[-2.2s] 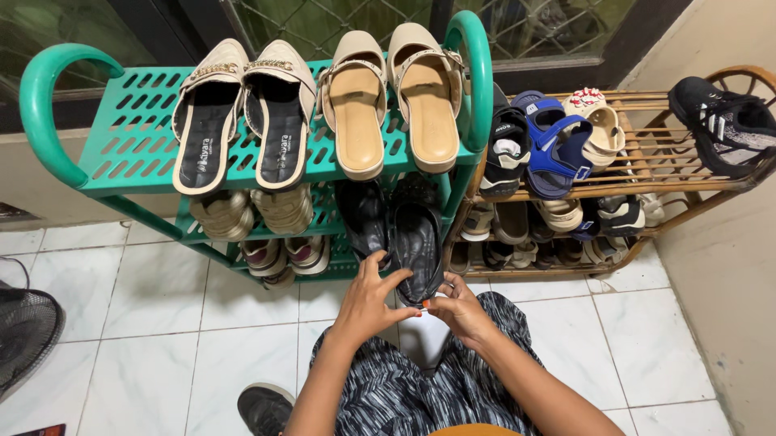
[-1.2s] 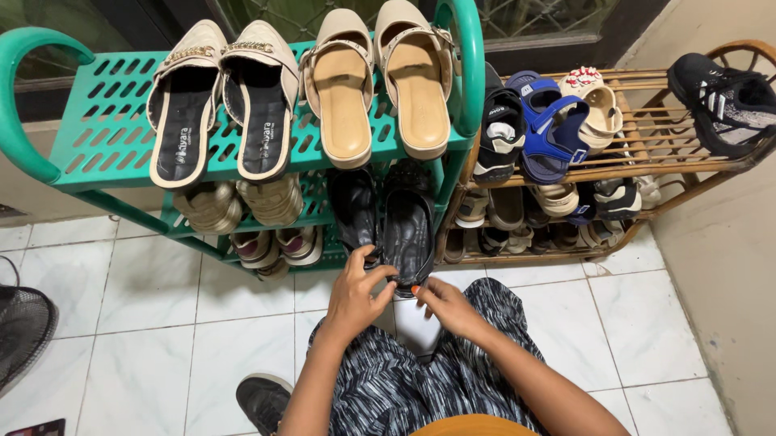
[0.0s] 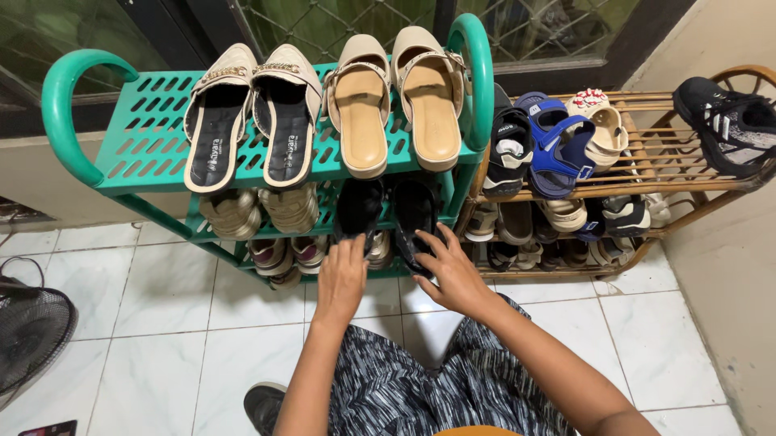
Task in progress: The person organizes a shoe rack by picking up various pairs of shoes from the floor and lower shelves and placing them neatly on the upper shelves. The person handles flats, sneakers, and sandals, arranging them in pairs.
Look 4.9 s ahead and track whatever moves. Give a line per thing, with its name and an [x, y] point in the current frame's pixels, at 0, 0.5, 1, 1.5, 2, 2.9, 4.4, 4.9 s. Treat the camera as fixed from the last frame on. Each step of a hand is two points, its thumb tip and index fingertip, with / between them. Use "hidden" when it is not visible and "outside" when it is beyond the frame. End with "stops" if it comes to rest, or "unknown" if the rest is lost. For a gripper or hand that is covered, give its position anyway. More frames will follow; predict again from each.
black ballet flat: [416, 224] [416, 221] [416, 222] [415, 220] [414, 216] [413, 211] [424, 207] [422, 208]
left hand: [367, 264]/[361, 236] [358, 255]/[351, 246] [353, 271]/[354, 252] [378, 271]/[375, 249] [379, 258]/[373, 235] [379, 249]/[365, 221] [389, 233]/[351, 217] [372, 237]/[374, 239]
right hand: [417, 283]/[419, 259] [418, 280]/[429, 258] [418, 279]/[431, 256] [419, 276]/[429, 253] [415, 260]/[421, 235] [413, 256]/[420, 229] [416, 246]/[454, 210] [440, 241]/[436, 243]

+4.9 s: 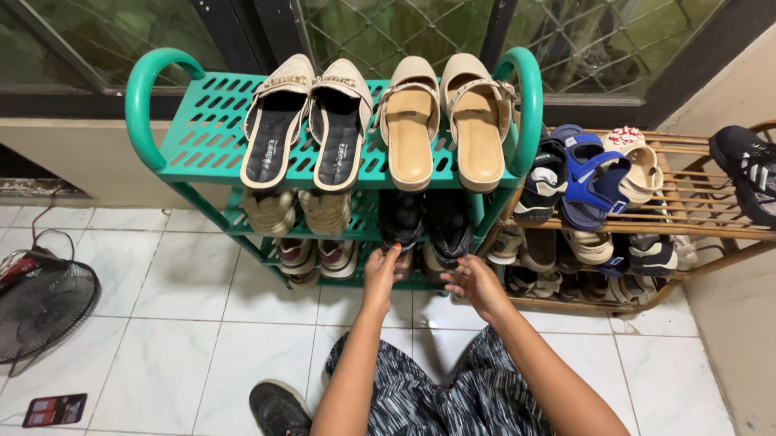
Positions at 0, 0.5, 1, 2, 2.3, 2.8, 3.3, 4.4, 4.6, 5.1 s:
black ballet flat: [401, 219] [404, 219] [393, 228] [255, 252] [199, 136] [208, 111] stops
black ballet flat: [449, 225] [454, 222] [450, 226] [433, 259] [436, 252] [444, 250] stops
left hand: [397, 248]/[398, 250] [401, 248]/[401, 251] [386, 259]/[392, 258] [197, 352]/[237, 319] [178, 211]/[201, 208] [192, 150]/[210, 161] [315, 189]/[275, 158] [415, 163]/[371, 127] [331, 136]/[302, 131] [308, 121]/[297, 127]
right hand: [464, 259]/[459, 261] [461, 256]/[452, 263] [458, 263]/[453, 267] [443, 322]/[436, 317] [446, 314]/[439, 307] [449, 304]/[443, 296] stops

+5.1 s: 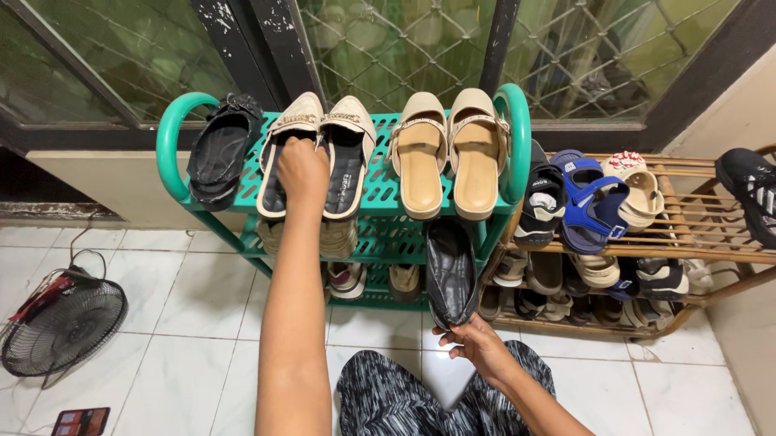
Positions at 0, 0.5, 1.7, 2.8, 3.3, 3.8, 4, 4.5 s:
black ballet flat: [450, 271] [447, 270] [405, 311] [274, 163] [278, 146] [273, 137] [272, 139] [281, 130]
cream pointed mule with chain: [289, 153] [325, 147] [324, 157] stops
cream pointed mule with chain: [346, 156] [373, 156] [359, 165] [359, 165] [359, 165] [359, 165] [359, 165] [367, 155]
left hand: [322, 148]/[312, 152] [358, 143]/[347, 151] [239, 196]/[184, 185] [303, 224]/[245, 194] [296, 185]/[240, 156] [280, 173]/[237, 157] [280, 174]/[235, 161] [300, 158]/[291, 134]
right hand: [455, 326]/[451, 319] [452, 323]/[447, 316] [433, 384]/[423, 368] [293, 228]/[297, 231] [282, 216]/[293, 204] [308, 234]/[321, 188] [324, 228]/[323, 200] [329, 227]/[326, 204]

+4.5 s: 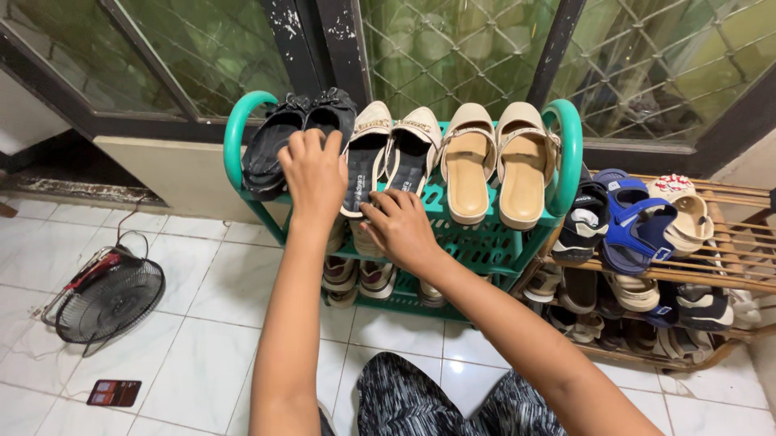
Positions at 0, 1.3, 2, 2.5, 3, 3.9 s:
black ballet flat: [270, 148] [284, 120] [281, 138] [280, 138] [281, 136] [270, 150]
left hand: [342, 158]/[335, 135] [290, 134]/[292, 124] [264, 156]/[256, 152] [265, 157]/[256, 154] [271, 149]/[261, 147] [343, 142]/[323, 135]

